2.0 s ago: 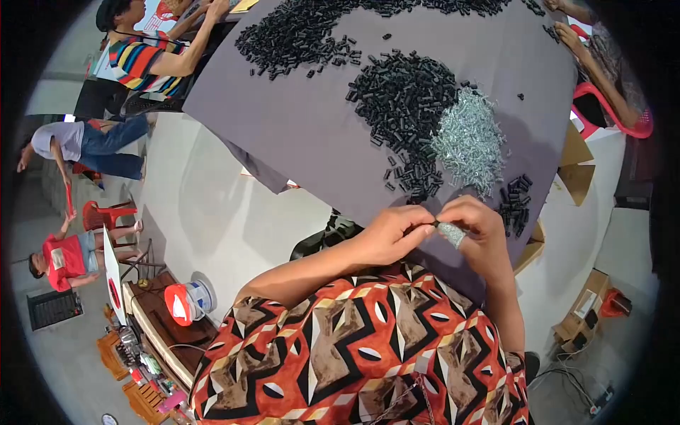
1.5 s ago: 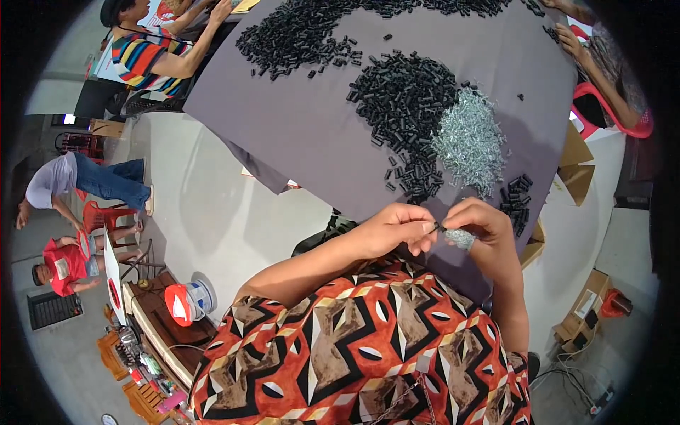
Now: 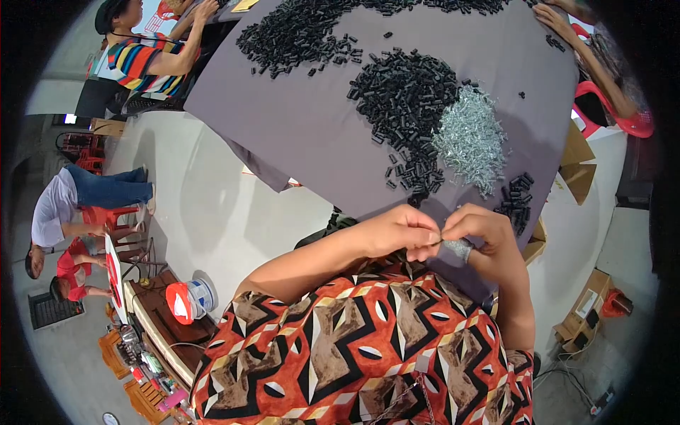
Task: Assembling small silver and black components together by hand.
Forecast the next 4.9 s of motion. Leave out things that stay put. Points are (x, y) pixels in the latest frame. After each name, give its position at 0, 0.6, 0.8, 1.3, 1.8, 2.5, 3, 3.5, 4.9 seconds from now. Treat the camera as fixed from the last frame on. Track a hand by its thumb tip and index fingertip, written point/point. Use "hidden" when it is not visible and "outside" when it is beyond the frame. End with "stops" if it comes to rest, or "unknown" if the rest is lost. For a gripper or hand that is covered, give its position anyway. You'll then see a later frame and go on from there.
small black plastic tube: (440, 239) (448, 222) (445, 221) (447, 224) (445, 225) hidden hidden hidden hidden
left hand: (436, 238)/(433, 251) (437, 230)/(445, 231) (436, 228)/(446, 229) (440, 226)/(450, 229) (440, 215)/(452, 227) (403, 192)/(406, 179) (398, 192)/(400, 181) (393, 187)/(397, 181) (407, 196)/(411, 175)
right hand: (463, 246)/(452, 234) (448, 239)/(445, 200) (440, 236)/(441, 205) (436, 236)/(441, 208) (438, 237)/(439, 207) (510, 200)/(524, 175) (492, 208)/(508, 182) (498, 207)/(504, 193) (509, 211)/(523, 199)

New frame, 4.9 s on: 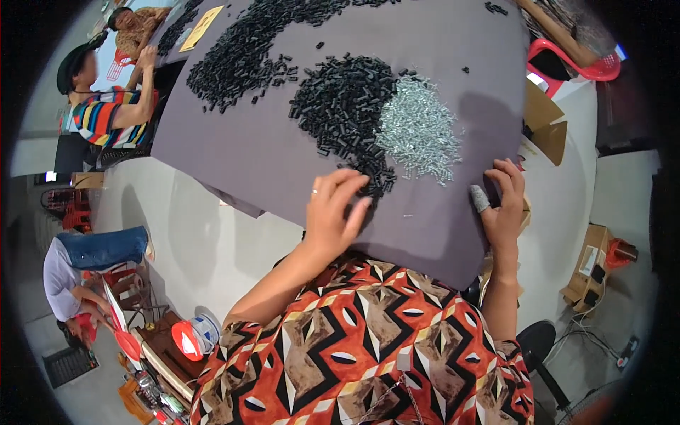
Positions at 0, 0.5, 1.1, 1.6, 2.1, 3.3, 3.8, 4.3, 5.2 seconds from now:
left hand: (365, 200)/(363, 179) (387, 218)/(396, 207) (336, 195)/(334, 184) (352, 208)/(352, 198) (370, 208)/(372, 199) (328, 158)/(324, 151) (329, 167)/(327, 160) (340, 168)/(337, 162) (386, 208)/(391, 202)
right hand: (478, 191)/(490, 176) (505, 197)/(511, 191) (445, 212)/(441, 194) (439, 207)/(428, 188) (457, 196)/(452, 179) (451, 200)/(451, 187) (428, 226)/(419, 211) (421, 232)/(413, 218) (429, 223)/(419, 206)

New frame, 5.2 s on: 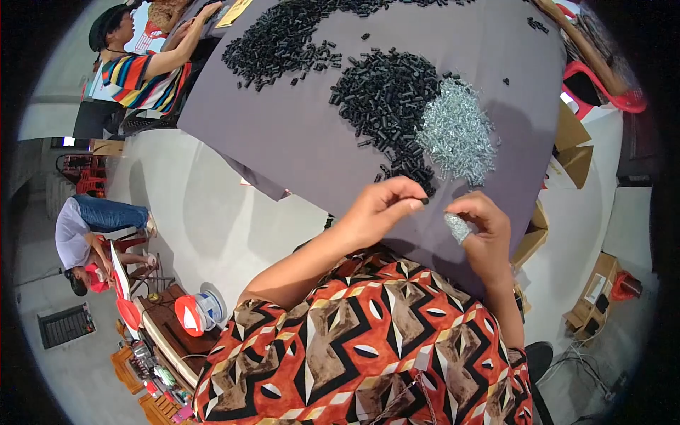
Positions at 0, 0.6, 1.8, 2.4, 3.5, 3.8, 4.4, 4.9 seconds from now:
small black plastic tube: (424, 201) (436, 211) (423, 230) (393, 203) (425, 219) (427, 230) (439, 221) hidden
left hand: (417, 206)/(423, 200) (432, 214)/(438, 211) (420, 232)/(425, 234) (392, 211)/(390, 209) (423, 227)/(420, 221) (423, 236)/(426, 237) (433, 231)/(434, 226) (430, 233)/(438, 231)
right hand: (457, 226)/(451, 208) (458, 229)/(452, 213) (437, 242)/(432, 224) (446, 216)/(433, 199) (437, 227)/(433, 213) (454, 236)/(435, 223) (442, 235)/(434, 194) (427, 237)/(426, 205)

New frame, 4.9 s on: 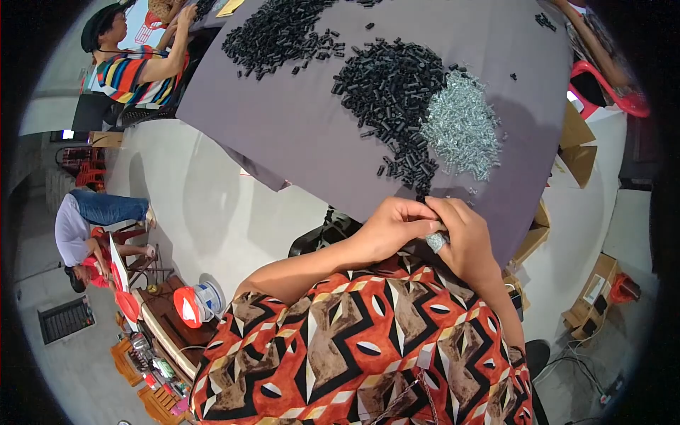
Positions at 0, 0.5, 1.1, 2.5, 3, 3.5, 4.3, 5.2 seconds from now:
small black plastic tube: hidden hidden hidden (428, 195) (431, 200) (438, 212) (400, 209) (432, 219)
left hand: (434, 228)/(442, 227) (441, 222)/(449, 221) (388, 177)/(386, 162) (417, 198)/(425, 194) (422, 203)/(428, 199) (431, 218)/(432, 213) (393, 216)/(396, 209) (427, 226)/(432, 220)
right hand: (431, 232)/(431, 199) (433, 227)/(435, 197) (501, 211)/(507, 183) (486, 217)/(484, 197) (481, 209)/(480, 190) (460, 231)/(456, 210) (441, 225)/(431, 209) (450, 226)/(442, 212)

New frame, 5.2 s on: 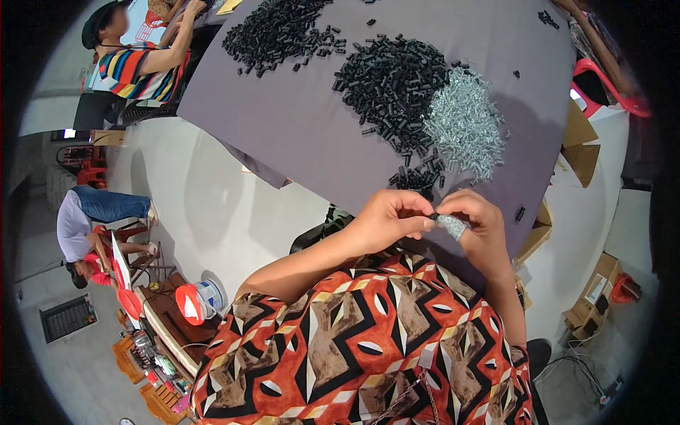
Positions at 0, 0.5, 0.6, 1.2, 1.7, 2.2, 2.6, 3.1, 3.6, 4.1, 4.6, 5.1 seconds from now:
small black plastic tube: (433, 217) (433, 230) (434, 233) (446, 217) (440, 214) (444, 211) (448, 216) (448, 222) hidden hidden hidden (521, 194)
left hand: (429, 223)/(433, 217) (426, 225)/(432, 229) (428, 230)/(431, 233) (436, 223)/(439, 223) (435, 221)/(435, 218) (438, 220)/(439, 218) (442, 224)/(445, 220) (443, 230)/(449, 232) (440, 228)/(443, 232) (394, 184)/(393, 176) (411, 198)/(414, 187) (410, 198)/(413, 193)
right hand: (452, 224)/(443, 210) (462, 237)/(440, 221) (463, 240)/(439, 225) (457, 230)/(447, 211) (452, 220)/(450, 203) (449, 229)/(447, 212) (440, 230)/(444, 200) (434, 233)/(443, 210) (436, 238)/(446, 219) (494, 211)/(497, 185) (480, 216)/(474, 195) (464, 209)/(454, 188)

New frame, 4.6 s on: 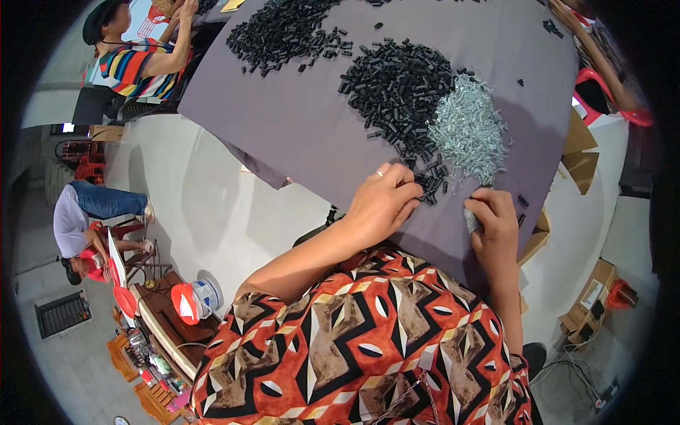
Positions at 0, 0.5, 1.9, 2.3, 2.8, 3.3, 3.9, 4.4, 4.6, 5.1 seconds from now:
small black plastic tube: hidden (420, 199) (438, 208) (442, 210) (443, 215) (434, 231) (404, 198) stops
left hand: (414, 203)/(417, 192) (413, 203)/(416, 198) (432, 199)/(438, 196) (434, 199)/(440, 198) (436, 205)/(441, 203) (428, 238)/(434, 232) (403, 204)/(403, 198) stops
right hand: (481, 222)/(475, 201) (465, 215)/(457, 194) (456, 226)/(456, 213) (457, 227)/(454, 213) (456, 226)/(455, 210) (448, 240)/(444, 225) (435, 169)/(417, 152) (463, 176)/(451, 154) (466, 182)/(453, 164) (456, 205)/(447, 185)

